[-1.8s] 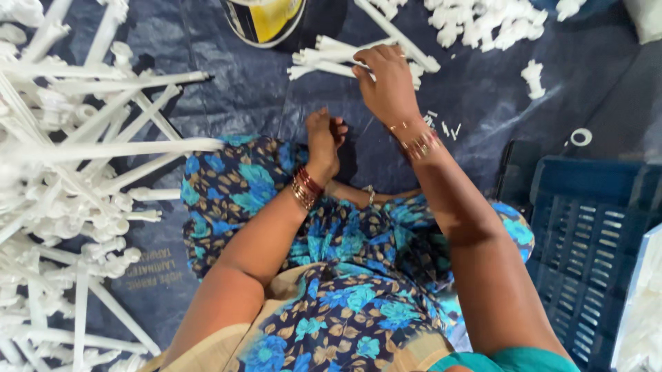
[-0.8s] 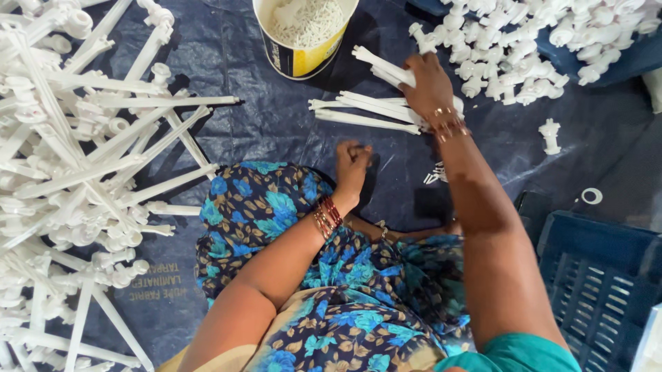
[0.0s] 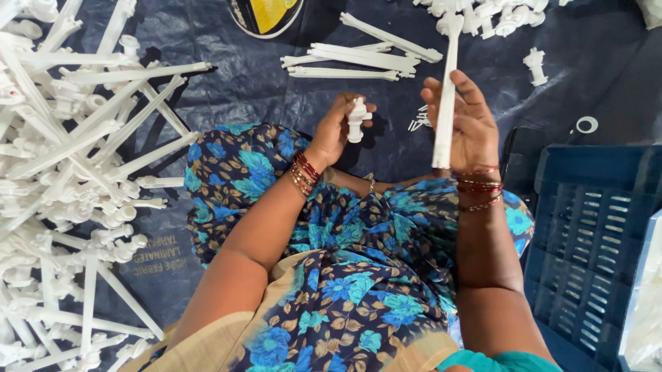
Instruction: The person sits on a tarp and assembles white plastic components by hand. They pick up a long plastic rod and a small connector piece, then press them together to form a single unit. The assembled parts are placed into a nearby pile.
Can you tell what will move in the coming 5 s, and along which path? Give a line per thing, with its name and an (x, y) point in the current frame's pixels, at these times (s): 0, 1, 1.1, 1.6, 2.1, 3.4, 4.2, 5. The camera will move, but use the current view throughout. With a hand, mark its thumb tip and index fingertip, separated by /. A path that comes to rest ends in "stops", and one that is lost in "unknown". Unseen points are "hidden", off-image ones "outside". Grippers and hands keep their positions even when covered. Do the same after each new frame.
long white plastic rod: (447, 93) (414, 118) (417, 124) (410, 123) (428, 131) (438, 130) (409, 83) (412, 75)
small white plastic connector: (357, 120) (358, 118) (358, 118) (360, 121) (363, 126) (369, 129) (352, 126) (353, 131)
left hand: (349, 103)/(360, 100) (375, 123)/(373, 115) (375, 124)/(372, 115) (378, 127)/(376, 114) (384, 132)/(382, 113) (382, 131)/(378, 120) (349, 107)/(353, 112) (345, 110)/(351, 110)
right hand: (451, 113)/(456, 80) (396, 128)/(405, 97) (405, 120)/(402, 107) (397, 127)/(398, 105) (390, 131)/(387, 116) (395, 132)/(385, 120) (451, 110)/(448, 110) (415, 122)/(415, 123)

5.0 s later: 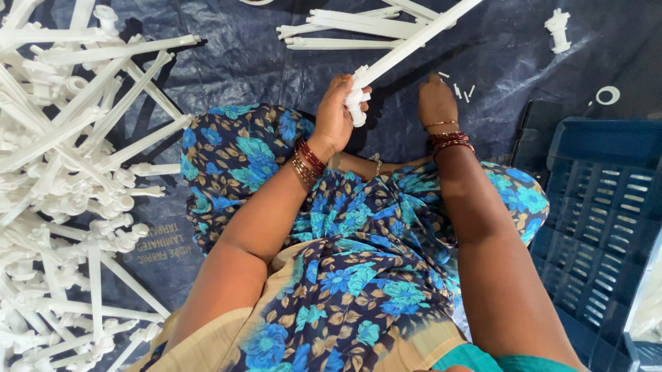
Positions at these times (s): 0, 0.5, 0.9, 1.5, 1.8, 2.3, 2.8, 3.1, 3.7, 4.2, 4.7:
long white plastic rod: (422, 37) (427, 36) (429, 42) (432, 46) (429, 47) (443, 51) (437, 111) (430, 116) (423, 114) (325, 47) hidden
small white plastic connector: (356, 103) (357, 104) (358, 107) (357, 110) (357, 107) (358, 99) (358, 100) (360, 101) (354, 100) (210, 41) hidden
tiny white plastic pin: hidden (418, 76) (365, 99) hidden hidden hidden hidden hidden hidden hidden hidden
left hand: (347, 79)/(354, 79) (348, 79)/(354, 80) (350, 85)/(355, 86) (353, 90)/(359, 90) (358, 90)/(360, 99) (365, 96)/(367, 96) (368, 93)/(366, 94) (360, 84)/(363, 90) (366, 89)/(362, 93) (316, 75)/(322, 78) (327, 71)/(332, 77)
right hand: (423, 90)/(423, 91) (420, 79)/(415, 71) (367, 98)/(370, 94) (365, 102)/(370, 101) (368, 100)/(371, 107) (371, 99)/(371, 105) (362, 119)/(376, 91) (359, 118)/(376, 97) (366, 111)/(374, 100) (382, 70)/(390, 37) (379, 40)/(378, 27)

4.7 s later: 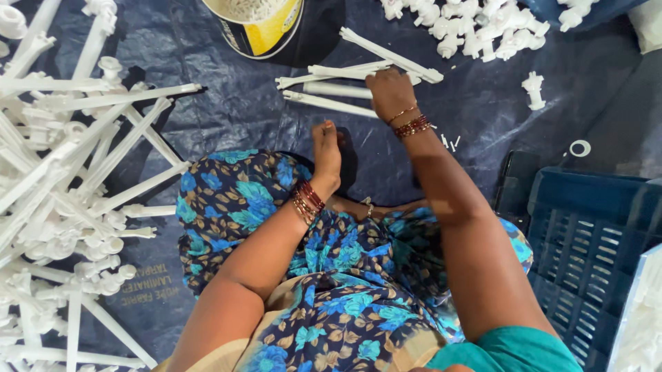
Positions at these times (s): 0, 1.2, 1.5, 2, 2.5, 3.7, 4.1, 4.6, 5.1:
long white plastic rod: (362, 73) (420, 111) (430, 114) (415, 132) (420, 162) (429, 153) (439, 147) (393, 94) (397, 90)
small white plastic connector: hidden (347, 137) (348, 136) (352, 140) (354, 142) (361, 150) (365, 150) (347, 142) (348, 149)
left hand: (330, 125)/(334, 130) (359, 131)/(353, 123) (361, 138)/(357, 127) (368, 144)/(360, 136) (371, 145)/(366, 131) (373, 152)/(368, 141) (378, 153)/(372, 141) (340, 124)/(344, 129) (341, 129)/(345, 128)
right hand: (376, 100)/(375, 89) (410, 135)/(425, 113) (440, 125)/(434, 109) (404, 138)/(417, 113) (387, 149)/(388, 127) (382, 152)/(380, 139) (388, 150)/(384, 139) (463, 121)/(461, 120) (418, 132)/(418, 131)

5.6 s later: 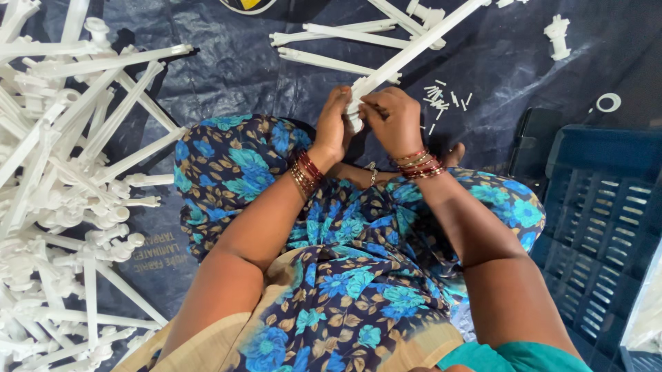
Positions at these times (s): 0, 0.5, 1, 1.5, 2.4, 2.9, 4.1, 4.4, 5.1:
long white plastic rod: (424, 41) (432, 44) (435, 52) (432, 117) (412, 116) (191, 132) hidden hidden hidden
small white plastic connector: (355, 111) (357, 108) (354, 101) (358, 104) (349, 103) (54, 156) hidden hidden hidden
long white plastic rod: (339, 65) (339, 65) (339, 65) (339, 65) (339, 65) (339, 65) (411, 53) (415, 76) (426, 122)
small white plastic connector: (425, 13) (425, 13) (425, 13) (425, 13) (425, 13) (425, 13) (342, 90) (339, 96) (352, 106)
left hand: (347, 92)/(352, 91) (352, 92)/(357, 95) (361, 96)/(362, 95) (364, 96)/(360, 101) (351, 87)/(347, 94) (310, 86)/(318, 89) (354, 95)/(355, 79) (360, 99)/(353, 84) (364, 100)/(358, 89)
right hand: (365, 104)/(366, 97) (365, 107)/(368, 110) (363, 101)/(371, 104) (360, 127)/(373, 98) (365, 120)/(375, 103) (348, 86)/(346, 60) (399, 91)/(405, 81) (402, 88)/(413, 68) (382, 101)/(386, 83)

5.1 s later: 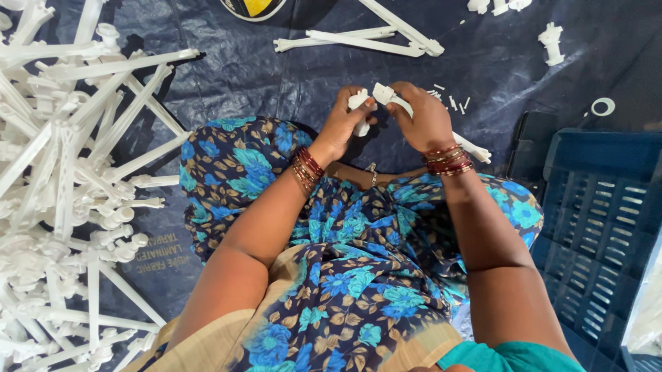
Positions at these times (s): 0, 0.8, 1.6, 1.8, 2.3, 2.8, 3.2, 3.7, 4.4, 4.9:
long white plastic rod: (432, 124) (437, 120) (435, 116) (433, 117) (438, 115) (455, 99) (394, 57) (407, 41) (424, 50) (440, 57)
left hand: (371, 104)/(365, 93) (379, 113)/(371, 81) (375, 112)/(371, 102) (375, 112)/(369, 104) (374, 114)/(370, 104) (377, 106)/(374, 104) (345, 91)/(350, 93) (347, 92)/(352, 91) (356, 99)/(360, 100) (364, 103)/(366, 109)
right hand: (389, 104)/(393, 87) (386, 111)/(385, 96) (387, 112)/(381, 97) (386, 112)/(380, 99) (386, 112)/(381, 100) (396, 110)/(393, 89) (429, 126)/(431, 122) (373, 114)/(375, 105) (368, 110)/(373, 109) (372, 109)/(374, 115)

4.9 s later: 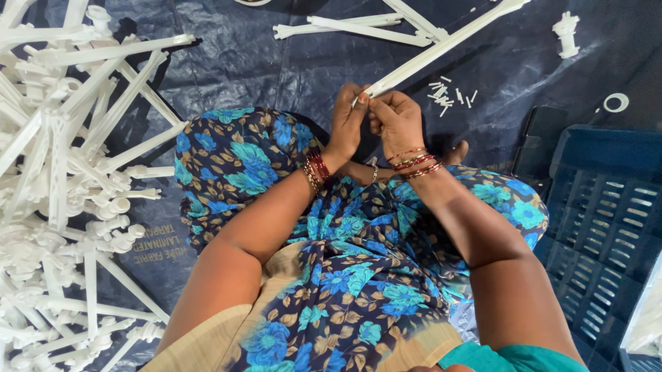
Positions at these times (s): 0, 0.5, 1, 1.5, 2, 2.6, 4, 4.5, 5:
long white plastic rod: (445, 46) (444, 91) (427, 122) (428, 119) (441, 116) (445, 117) hidden hidden hidden
small white plastic connector: (358, 100) (362, 97) (362, 100) (362, 98) (369, 104) (373, 106) hidden hidden hidden
long white plastic rod: (368, 31) (368, 31) (368, 31) (368, 31) (368, 31) (368, 31) (366, 40) outside (401, 25)
left hand: (364, 95)/(366, 101) (370, 92)/(369, 94) (364, 85)/(366, 92) (371, 95)/(366, 90) (375, 115)/(374, 95) (376, 117)/(371, 95) (337, 86)/(332, 83) (342, 87)/(342, 86) (366, 74)/(385, 85)
right hand: (373, 101)/(374, 107) (374, 116)/(390, 83) (365, 118)/(378, 100) (364, 116)/(376, 97) (383, 117)/(385, 96) (383, 117)/(389, 97) (391, 49)/(388, 35) outside (404, 77)/(421, 50)

